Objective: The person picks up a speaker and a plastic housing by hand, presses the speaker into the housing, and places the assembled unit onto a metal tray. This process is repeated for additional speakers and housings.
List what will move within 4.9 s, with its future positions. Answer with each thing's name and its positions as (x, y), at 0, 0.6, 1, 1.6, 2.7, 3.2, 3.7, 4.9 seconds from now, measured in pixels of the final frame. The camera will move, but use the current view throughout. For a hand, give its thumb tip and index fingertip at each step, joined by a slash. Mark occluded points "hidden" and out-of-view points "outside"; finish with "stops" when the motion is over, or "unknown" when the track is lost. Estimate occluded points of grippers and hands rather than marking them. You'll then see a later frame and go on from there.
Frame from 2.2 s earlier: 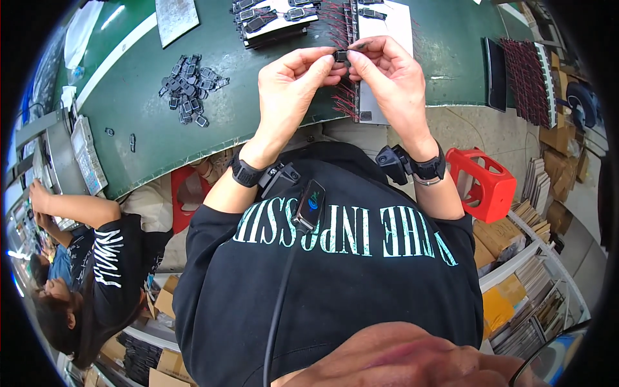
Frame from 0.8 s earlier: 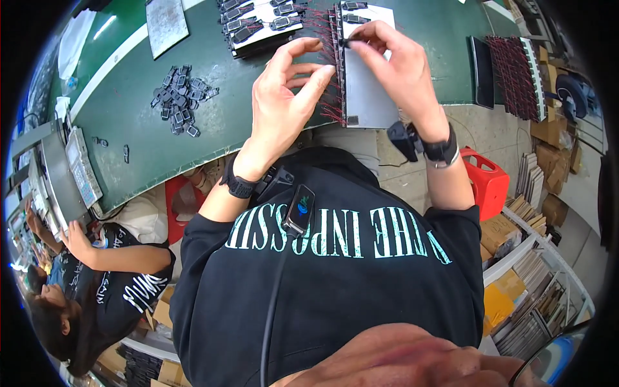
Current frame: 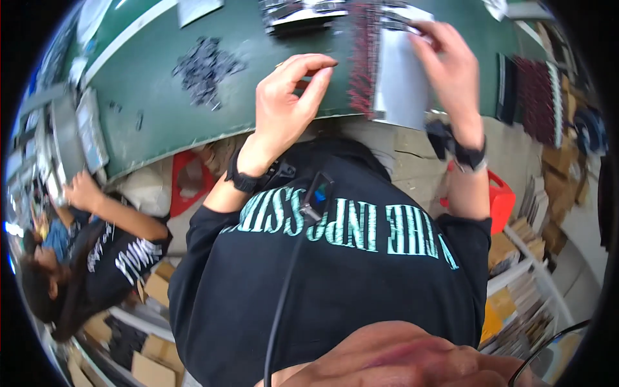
black speaker and housing unit: (397, 26) (404, 16) stops
black plastic housing: hidden hidden hidden (303, 80) (373, 37) (370, 47) (379, 58) (408, 30)
small wired speaker: hidden hidden hidden (414, 131) (396, 35) (375, 46) (382, 58) hidden
left hand: (322, 75)/(326, 64) (259, 70)/(261, 64) (312, 82)/(312, 76) (316, 92)/(312, 77) (370, 49)/(368, 26) (369, 56)/(368, 36) (376, 68)/(373, 49) (400, 110)/(410, 106)
right hand: (411, 43)/(411, 31) (416, 135)/(418, 124) (425, 142)/(427, 132) (420, 141)/(422, 130) (409, 42)/(405, 32) (386, 50)/(384, 44) (389, 60)/(387, 51) (420, 33)/(420, 20)

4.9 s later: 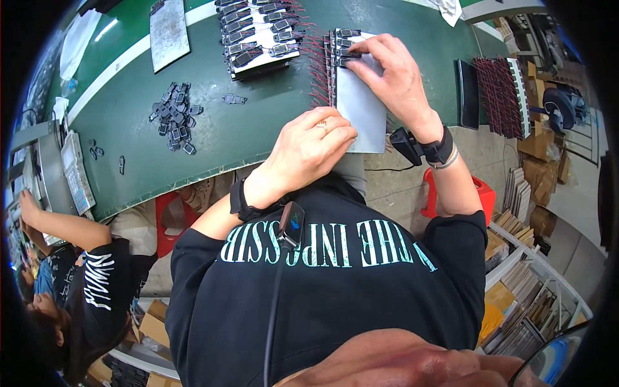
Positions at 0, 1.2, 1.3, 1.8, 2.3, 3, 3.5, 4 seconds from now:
flat metal tray: (361, 95) (361, 95) (361, 95) (350, 85) (389, 69) outside (274, 24) (274, 24)
left hand: (345, 139)/(352, 134) (288, 115)/(290, 113) (293, 116)/(295, 112) (223, 106)/(220, 98) (258, 104)/(260, 91) (226, 85)/(235, 77) (211, 93)/(211, 84) (245, 108)/(242, 99)
right hand: (357, 62)/(355, 49) (527, 132)/(522, 124) (484, 118)/(481, 109) (339, 144)/(340, 105) (377, 142)/(401, 97) (254, 55)/(234, 16) (339, 41)/(340, 8) (389, 44)/(386, 34)

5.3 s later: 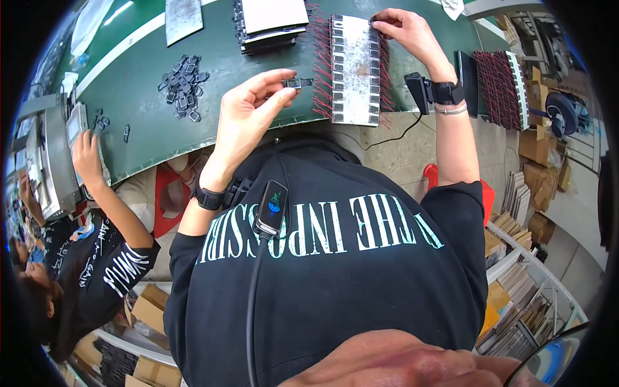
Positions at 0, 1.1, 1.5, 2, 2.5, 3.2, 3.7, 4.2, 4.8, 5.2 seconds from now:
black plastic housing: (297, 83) (298, 71) (309, 93) (311, 93) outside outside hidden hidden hidden hidden
small wired speaker: (373, 24) (302, 70) (311, 92) (312, 93) outside outside hidden hidden hidden hidden
black plastic housing: hidden hidden hidden hidden hidden (258, 58) (322, 73) (315, 66) (313, 68) (313, 75)
small wired speaker: hidden hidden hidden hidden hidden hidden (386, 38) (363, 40) (316, 68) (313, 75)
left hand: (290, 92)/(291, 72) (297, 82)/(299, 62) (305, 100)/(307, 81) (291, 92)/(289, 79) (199, 72)/(194, 67) (248, 69)/(254, 48) (306, 76)/(317, 65) (311, 74)/(317, 54) (311, 76)/(314, 60) (311, 85)/(308, 69)
right hand: (378, 23)/(377, 18) (313, 71)/(312, 62) (318, 92)/(319, 85) (324, 92)/(318, 73) outside outside (392, 43)/(392, 35) (377, 40)/(374, 31) (328, 66)/(322, 58) (321, 78)/(317, 65)

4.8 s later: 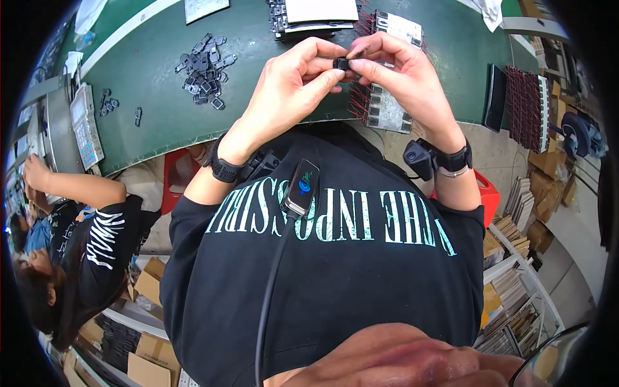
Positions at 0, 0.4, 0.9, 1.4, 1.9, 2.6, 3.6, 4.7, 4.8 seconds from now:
black plastic housing: (340, 64) (338, 71) outside outside hidden hidden hidden hidden hidden
small wired speaker: (343, 64) (340, 70) outside outside hidden hidden hidden hidden hidden
black plastic housing: hidden hidden hidden (213, 39) (279, 42) (318, 45) (311, 61) outside outside
small wired speaker: hidden hidden hidden hidden (403, 36) (329, 46) (317, 62) outside outside
left hand: (338, 72)/(342, 54) (337, 81)/(335, 63) (197, 51)/(193, 45) (210, 50)/(207, 38) (267, 55)/(271, 32) (320, 57)/(325, 33) (314, 74)/(318, 32) (218, 46)/(217, 38) (204, 47)/(202, 39)
right hand: (357, 64)/(352, 54) (348, 74)/(345, 60) outside outside (408, 42)/(406, 32) (345, 48)/(340, 38) (320, 66)/(317, 55) (322, 1)/outside outside

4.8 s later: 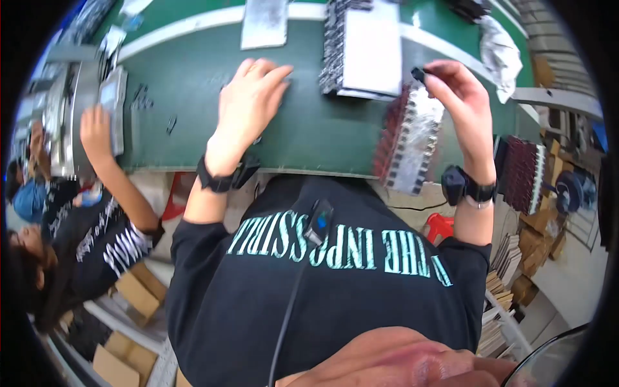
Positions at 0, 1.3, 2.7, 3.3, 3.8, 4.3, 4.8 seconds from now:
black plastic housing: (419, 74) hidden hidden hidden outside outside hidden
black plastic housing: hidden (314, 88) (369, 124) (371, 132) (427, 45) (380, 5) hidden
small wired speaker: hidden hidden (372, 125) (373, 132) (427, 45) (380, 5) hidden
left hand: (287, 83)/(287, 74) (305, 95)/(309, 89) (364, 131)/(370, 112) (371, 141)/(373, 125) (251, 66)/(255, 59) (261, 73)/(265, 54) (271, 78)/(277, 72)
right hand: (428, 81)/(423, 68) (435, 15)/(435, 8) (383, 130)/(378, 120) (379, 138)/(376, 118) (437, 50)/(434, 40) (386, 7)/(387, 3) (439, 69)/(438, 61)

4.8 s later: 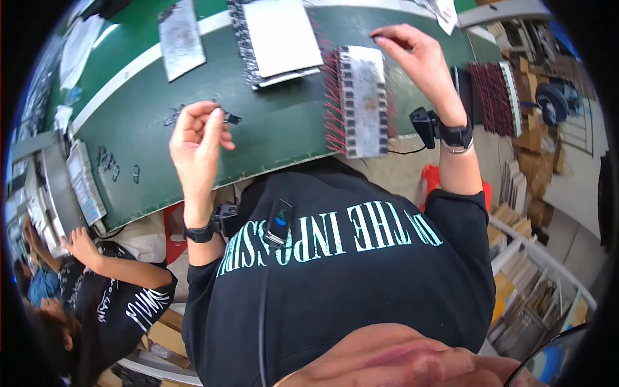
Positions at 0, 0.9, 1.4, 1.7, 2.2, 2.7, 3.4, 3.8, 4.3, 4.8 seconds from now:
black plastic housing: (231, 118) (314, 106) (315, 108) (309, 106) (308, 108) (311, 115) (312, 116) (317, 113) (313, 17) (306, 0)
small wired speaker: (375, 40) (322, 110) (319, 101) (320, 103) (310, 107) (313, 115) (313, 116) (317, 113) (313, 17) (306, 0)
left hand: (221, 113)/(224, 105) (304, 106)/(308, 91) (309, 117)/(312, 92) (306, 114)/(308, 92) (303, 115)/(307, 95) (305, 120)/(309, 108) (304, 115)/(310, 108) (312, 116)/(310, 111) (288, 116)/(284, 92) (286, 121)/(292, 107)
right hand: (382, 41)/(378, 33) (332, 114)/(327, 104) (329, 104)/(324, 93) (332, 107)/(329, 96) (321, 110)/(317, 101) (321, 115)/(317, 99) (323, 119)/(317, 106) (324, 116)/(321, 102) (327, 16)/(328, 9) outside

